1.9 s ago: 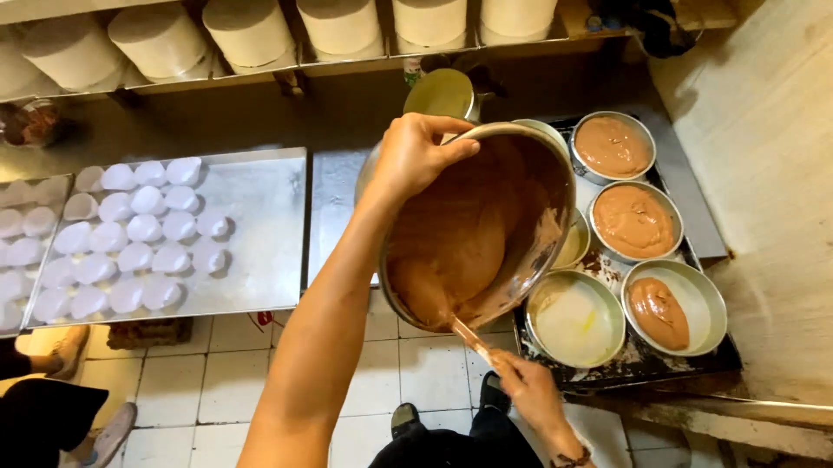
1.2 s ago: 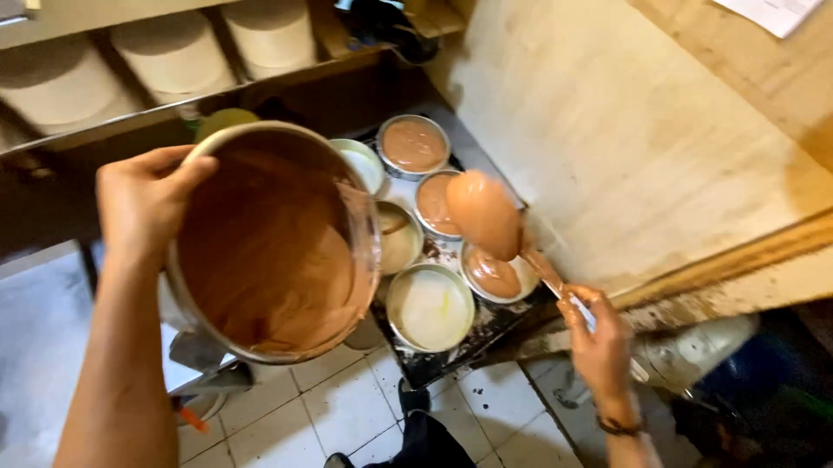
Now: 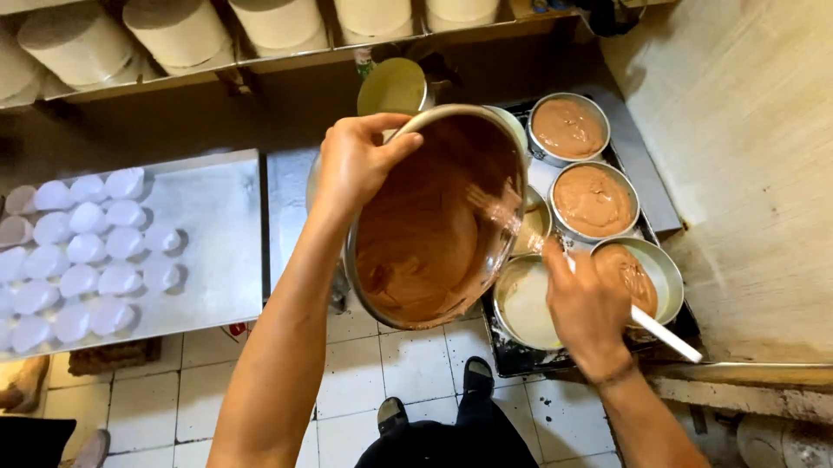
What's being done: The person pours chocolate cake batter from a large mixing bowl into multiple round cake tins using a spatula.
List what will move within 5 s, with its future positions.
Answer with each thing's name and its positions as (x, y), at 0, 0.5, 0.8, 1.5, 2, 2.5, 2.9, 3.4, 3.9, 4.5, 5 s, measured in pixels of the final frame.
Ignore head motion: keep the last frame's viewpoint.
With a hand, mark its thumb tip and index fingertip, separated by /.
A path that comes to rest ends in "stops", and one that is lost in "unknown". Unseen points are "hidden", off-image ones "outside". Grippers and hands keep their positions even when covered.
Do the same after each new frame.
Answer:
large steel mixing bowl: (429, 216) (420, 227) (433, 223) (424, 190) (424, 203) (424, 200) (415, 195) (392, 200) (391, 200) (415, 189) (433, 213)
white-handled spatula: (562, 257) (515, 300) (445, 334) (730, 332) (713, 372) (685, 360) (539, 276) (620, 289) (636, 305) (612, 256) (601, 272)
left hand: (411, 138)/(400, 119) (406, 154)/(402, 133) (422, 145)/(416, 128) (392, 106)/(381, 93) (394, 106)/(381, 93) (383, 119)/(372, 107) (360, 112)/(355, 99) (319, 125)/(312, 112) (311, 126)/(305, 114) (348, 108)/(337, 97) (395, 131)/(386, 112)
right hand: (539, 276)/(538, 258) (527, 325)/(515, 309) (475, 354)/(471, 348) (738, 370)/(749, 354) (711, 379)/(723, 369) (677, 390)/(685, 380) (564, 306)/(541, 269) (628, 302)/(597, 266) (620, 296)/(622, 294) (623, 268)/(630, 274) (602, 260)/(590, 233)

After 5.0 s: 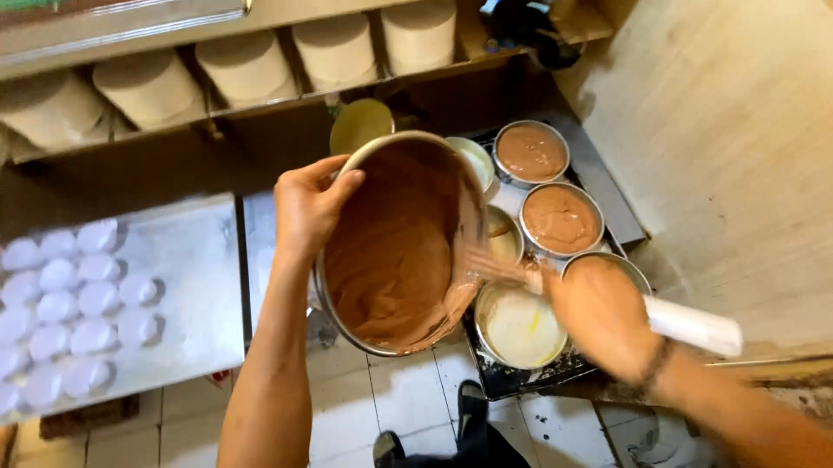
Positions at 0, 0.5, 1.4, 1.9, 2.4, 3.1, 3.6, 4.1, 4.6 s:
large steel mixing bowl: (400, 243) (397, 239) (331, 241) (380, 252) (363, 252) (332, 223) (319, 221) (345, 214) (377, 224)
white-handled spatula: (560, 286) (427, 348) (664, 375) (509, 264) (473, 303) (499, 263) (522, 192) (524, 179) (490, 221)
left hand: (357, 171)/(349, 154) (344, 170)/(338, 158) (263, 212)/(259, 190) (353, 207)/(341, 184) (334, 201)/(336, 174) (261, 180)/(256, 164) (226, 217)/(207, 201) (259, 196)/(240, 185) (340, 184)/(327, 160)
right hand: (559, 275)/(547, 251) (453, 366)/(433, 359) (675, 383)/(684, 377) (504, 274)/(490, 258) (493, 329)/(472, 310) (528, 283)/(507, 270) (530, 204)/(522, 190) (536, 181)/(533, 177) (492, 217)/(477, 199)

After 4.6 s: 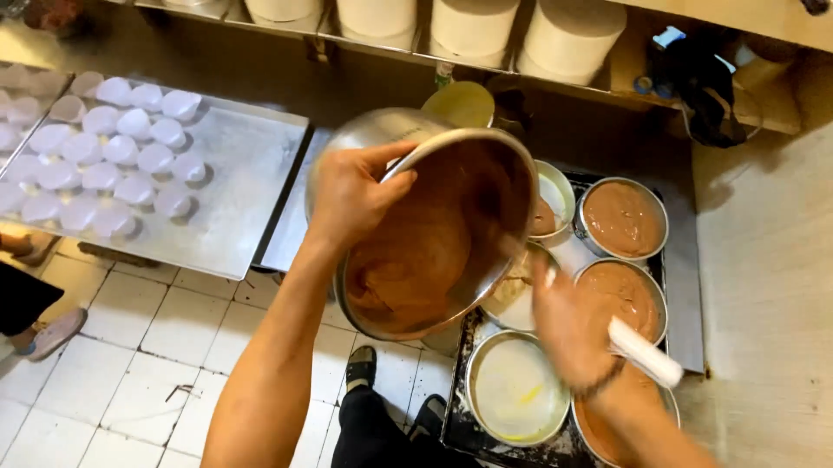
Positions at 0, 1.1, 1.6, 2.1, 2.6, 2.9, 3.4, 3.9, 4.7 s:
large steel mixing bowl: (427, 227) (391, 187) (388, 194) (413, 202) (430, 222) (431, 235) (443, 232) (390, 188) (413, 189)
white-handled spatula: (549, 279) (586, 267) (595, 246) (594, 279) (572, 266) (512, 344) (432, 352) (611, 253) (601, 268)
left hand: (410, 168)/(409, 136) (334, 121)/(336, 102) (311, 135)/(299, 109) (345, 131)/(337, 107) (392, 161)/(383, 133) (399, 179)/(399, 153) (413, 176)/(410, 149) (314, 126)/(307, 106) (341, 126)/(334, 107)
right hand: (554, 276)/(548, 249) (604, 304)/(596, 289) (598, 261)/(604, 253) (608, 275)/(597, 280) (548, 284)/(541, 259) (529, 346)/(522, 322) (456, 368)/(447, 360) (607, 285)/(606, 269) (604, 267)/(601, 265)

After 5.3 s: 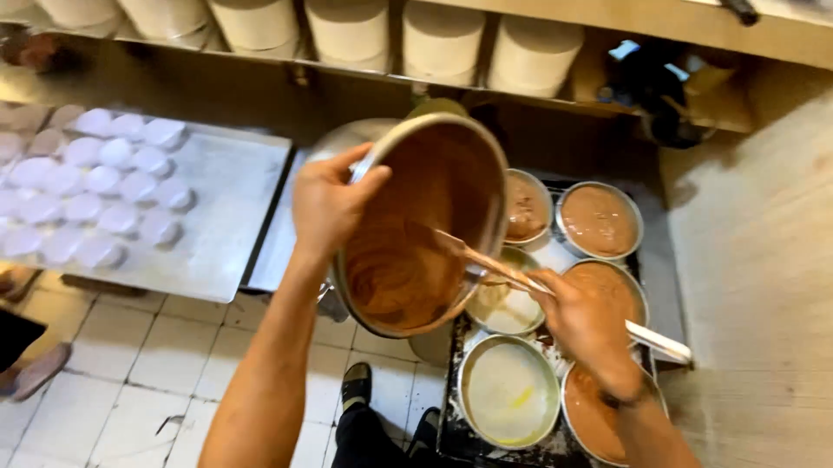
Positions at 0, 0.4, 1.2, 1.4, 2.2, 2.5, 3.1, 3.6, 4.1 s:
large steel mixing bowl: (414, 225) (411, 235) (407, 209) (378, 191) (389, 192) (402, 214) (422, 237) (432, 226) (381, 185)
white-handled spatula: (534, 285) (500, 340) (514, 333) (580, 333) (567, 350) (544, 327) (493, 325) (440, 347) (587, 334)
left hand: (375, 166)/(363, 142) (396, 188)/(393, 163) (363, 142)/(361, 118) (313, 138)/(308, 117) (319, 143)/(310, 122) (339, 163)/(337, 148) (399, 198)/(395, 168) (401, 169)/(394, 143) (315, 131)/(308, 112)
right hand: (531, 297)/(531, 272) (508, 342)/(498, 325) (537, 357)/(525, 336) (594, 369)/(596, 346) (581, 368)/(580, 362) (561, 345)/(551, 337) (517, 352)/(505, 332) (459, 366)/(449, 354) (595, 361)/(598, 343)

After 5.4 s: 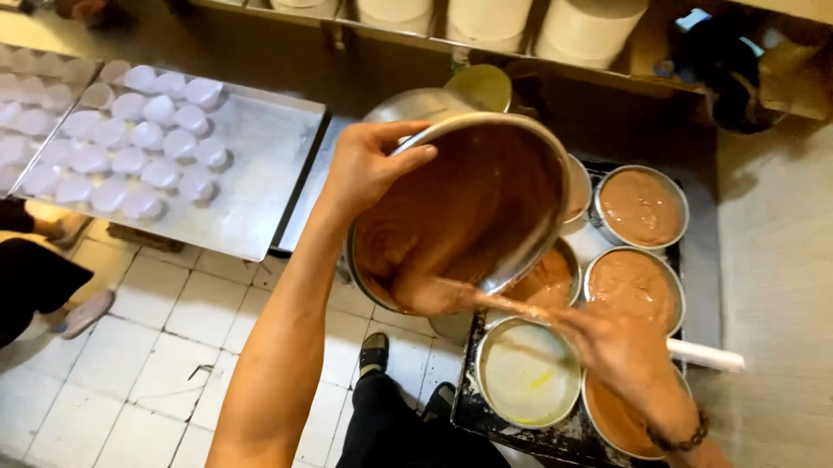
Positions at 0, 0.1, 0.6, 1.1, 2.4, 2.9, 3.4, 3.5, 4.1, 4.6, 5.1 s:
large steel mixing bowl: (456, 208) (460, 208) (466, 191) (401, 159) (446, 248) (441, 242) (449, 198) (448, 197) (447, 221) (442, 254) (433, 250)
white-handled spatula: (553, 316) (542, 297) (504, 323) (608, 345) (504, 373) (417, 350) (556, 460) outside outside (560, 325) (468, 354)
left hand: (429, 150)/(426, 124) (438, 153)/(436, 127) (434, 133)/(429, 113) (322, 121)/(313, 97) (441, 195)/(444, 166) (434, 186)/(441, 158) (425, 120)/(426, 97) (420, 116)/(419, 92) (425, 133)/(428, 109) (439, 199)/(440, 167) (425, 199)/(434, 171)
right hand: (554, 325)/(542, 311) (545, 321)/(540, 308) (532, 346)/(514, 329) (604, 355)/(608, 345) (515, 379)/(511, 362) (432, 377)/(433, 364) outside outside outside (554, 333)/(561, 302) (476, 367)/(485, 363)

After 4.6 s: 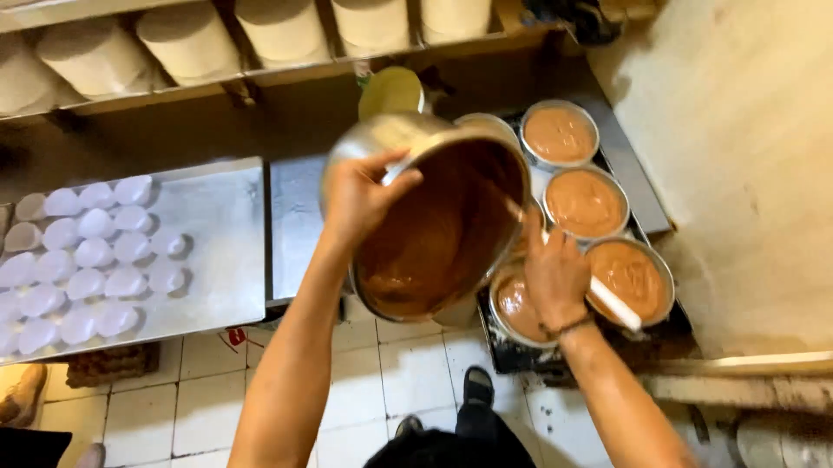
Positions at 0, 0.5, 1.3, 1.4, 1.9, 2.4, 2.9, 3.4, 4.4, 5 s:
large steel mixing bowl: (433, 218) (427, 216) (422, 169) (421, 169) (426, 168) (433, 206) (436, 213) (430, 194) (415, 185) (417, 176)
white-handled spatula: (547, 239) (486, 305) (604, 324) (597, 346) (599, 361) (557, 235) (507, 280) (480, 309) (595, 355) (554, 326)
left hand: (413, 174)/(402, 150) (403, 177)/(400, 154) (371, 114)/(359, 99) (370, 114)/(359, 98) (376, 118)/(367, 102) (407, 159)/(394, 137) (414, 182)/(410, 158) (394, 140)/(384, 122) (357, 139)/(347, 121) (352, 134)/(339, 118)
right hand: (545, 248)/(539, 222) (497, 311)/(502, 306) (616, 358)/(617, 342) (609, 374)/(613, 364) (610, 377)/(618, 363) (538, 246)/(535, 230) (519, 294)/(508, 283) (513, 330)/(497, 319) (610, 370)/(597, 369) (577, 359)/(548, 315)

